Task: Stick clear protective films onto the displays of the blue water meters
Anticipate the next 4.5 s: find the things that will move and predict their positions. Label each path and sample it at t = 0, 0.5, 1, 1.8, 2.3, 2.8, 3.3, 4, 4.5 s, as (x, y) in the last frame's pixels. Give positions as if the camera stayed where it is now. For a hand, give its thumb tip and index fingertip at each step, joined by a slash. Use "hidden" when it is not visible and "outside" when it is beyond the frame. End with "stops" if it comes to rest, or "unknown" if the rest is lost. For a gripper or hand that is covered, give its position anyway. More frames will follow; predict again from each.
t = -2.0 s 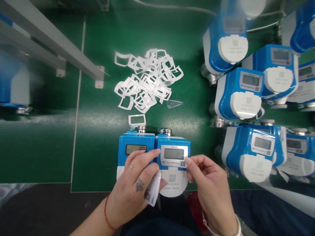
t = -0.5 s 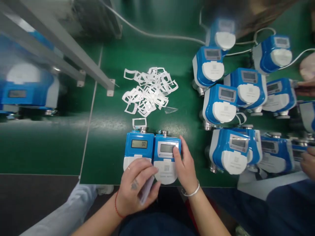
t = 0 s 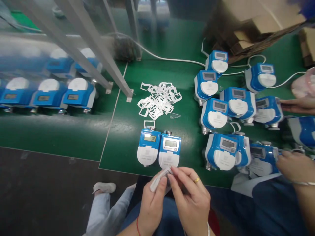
blue water meter with white cap: (170, 151) (170, 151) (170, 151) (170, 151) (170, 151) (170, 151) (170, 151) (170, 151) (181, 136)
stack of clear protective films: (160, 179) (167, 189) (164, 189) (159, 189) (160, 190) (155, 189) (144, 181) (118, 154) (139, 152)
clear display film with printed border: (171, 144) (171, 144) (171, 144) (171, 144) (171, 144) (171, 144) (171, 144) (171, 144) (182, 128)
left hand: (165, 178)/(172, 170) (172, 189)/(180, 176) (168, 188)/(176, 174) (163, 189)/(173, 174) (164, 189)/(173, 174) (161, 186)/(172, 172) (130, 173)/(152, 169) (120, 158)/(127, 145) (141, 156)/(147, 148)
right hand: (173, 176)/(170, 167) (181, 189)/(181, 181) (176, 189)/(176, 180) (172, 183)/(172, 175) (173, 187)/(173, 180) (174, 180)/(167, 178) (155, 203)/(146, 198) (174, 134)/(188, 126) (184, 140)/(185, 138)

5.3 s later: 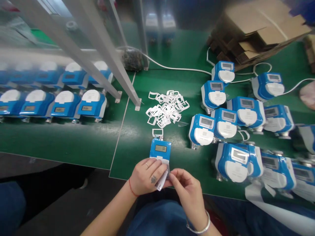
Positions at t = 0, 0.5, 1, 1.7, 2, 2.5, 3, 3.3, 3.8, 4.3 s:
blue water meter with white cap: (160, 154) (160, 154) (160, 155) (163, 160) stops
stack of clear protective films: (162, 178) (138, 150) (148, 143) (150, 149) stops
clear display film with printed border: hidden (179, 155) (170, 151) (167, 160) (167, 160) (167, 160) (165, 158) stops
left hand: (169, 181)/(168, 168) (143, 147)/(145, 146) (154, 142)/(154, 140) (154, 146)/(158, 145) (154, 147)/(158, 145) (154, 146)/(158, 145) (158, 148)/(158, 145) stops
right hand: (169, 174)/(168, 176) (185, 157)/(183, 158) (173, 150)/(172, 151) (172, 160)/(173, 163) (171, 159)/(173, 163) (171, 159)/(173, 163) (171, 159)/(172, 163) (171, 159)/(172, 163) (170, 156)/(172, 162) (169, 156)/(173, 162)

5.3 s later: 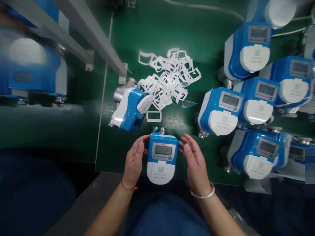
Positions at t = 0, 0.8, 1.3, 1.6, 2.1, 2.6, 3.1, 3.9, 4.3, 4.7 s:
blue water meter with white cap: (162, 158) (162, 161) (160, 159) (168, 167) (224, 175) (250, 185) (237, 184) stops
blue water meter with white cap: (131, 108) (131, 108) (131, 108) (131, 108) (131, 108) (131, 108) (137, 110) (175, 172) (176, 164) (181, 190)
stack of clear protective films: (138, 147) (141, 154) (136, 163) (149, 168) (203, 168) (172, 195) outside (138, 189) (145, 189) (144, 185)
clear display film with printed border: (163, 151) (163, 150) (162, 147) (169, 155) (228, 164) (254, 175) (249, 172) (242, 169) stops
left hand: (142, 142)/(150, 137) (154, 160)/(149, 140) (141, 160)/(143, 153) (162, 170)/(159, 157) (216, 171)/(211, 161) unknown
right hand: (185, 145)/(185, 137) (173, 144)/(172, 131) unknown

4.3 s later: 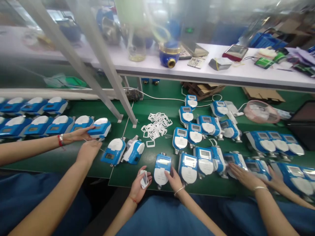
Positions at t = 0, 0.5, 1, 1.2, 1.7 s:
blue water meter with white cap: (133, 151) (131, 151) (137, 164) (140, 171) (150, 166)
stack of clear protective films: (144, 179) (143, 189) (139, 188) hidden hidden
left hand: (146, 173)/(144, 168) (142, 175)/(145, 173) (139, 176)/(140, 175) (138, 172)/(139, 169) (140, 163)/(142, 162)
right hand: (166, 169)/(167, 166) (137, 159)/(134, 150) (137, 162)/(135, 157) (142, 168)/(143, 162) (157, 174)/(154, 161)

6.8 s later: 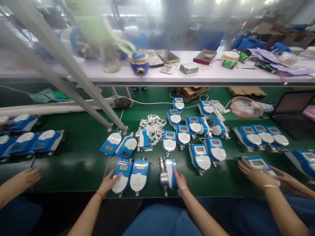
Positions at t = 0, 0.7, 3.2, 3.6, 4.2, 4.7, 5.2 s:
blue water meter with white cap: (200, 157) (200, 157) (200, 157) (200, 157) (198, 157) (214, 142) (211, 126)
blue water meter with white cap: (216, 149) (216, 149) (211, 153) (215, 160) (219, 136) (223, 128) (223, 128)
blue water meter with white cap: (168, 174) (161, 177) (187, 172) stops
blue water meter with white cap: (124, 176) (129, 177) hidden (154, 173) hidden hidden (155, 174)
clear display film with printed border: (200, 150) (200, 150) (200, 150) (200, 150) (198, 150) (214, 137) (211, 122)
right hand: (174, 169)/(175, 168) (163, 173)/(162, 171) (209, 159)/(214, 152) (214, 165)/(217, 161) (216, 141)/(225, 138) (214, 157)/(214, 145) (202, 137)/(203, 127)

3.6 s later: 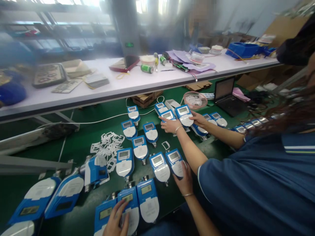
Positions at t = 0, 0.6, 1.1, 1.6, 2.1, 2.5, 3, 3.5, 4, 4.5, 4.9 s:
blue water meter with white cap: (125, 162) (125, 162) (125, 162) (125, 161) (126, 163) (126, 164) (142, 154) (143, 140) stops
blue water meter with white cap: (160, 167) (160, 167) (172, 145) (167, 129) stops
blue water meter with white cap: (176, 163) (177, 136) (178, 126) stops
blue water meter with white cap: (140, 147) (140, 147) (140, 147) (140, 147) (140, 147) (140, 147) (154, 146) (155, 134) stops
blue water meter with white cap: (151, 132) (151, 132) (151, 132) (151, 132) (149, 118) (149, 114) stops
blue water meter with white cap: (34, 200) (34, 200) (34, 200) (34, 200) (34, 200) (34, 200) (34, 200) (34, 200) (64, 227) outside outside
clear display film with printed border: (124, 155) (124, 155) (124, 155) (125, 155) (125, 155) (125, 156) (141, 147) (142, 134) stops
clear display film with printed border: (157, 160) (158, 159) (170, 140) (165, 125) stops
left hand: (129, 212)/(128, 201) (156, 163)/(155, 166) (169, 144)/(167, 144) (134, 165)/(132, 157) (125, 167)/(118, 166) (124, 166)/(119, 165) (140, 157)/(136, 155) (137, 151)/(137, 150) (46, 227)/(42, 228) outside outside
right hand: (176, 169)/(178, 163) (174, 142)/(181, 136) (174, 160)/(170, 149) (162, 142)/(158, 132) (147, 124)/(148, 118) (142, 140)/(148, 136) (156, 150)/(157, 151) (160, 142)/(162, 142) outside outside (70, 225)/(77, 218)

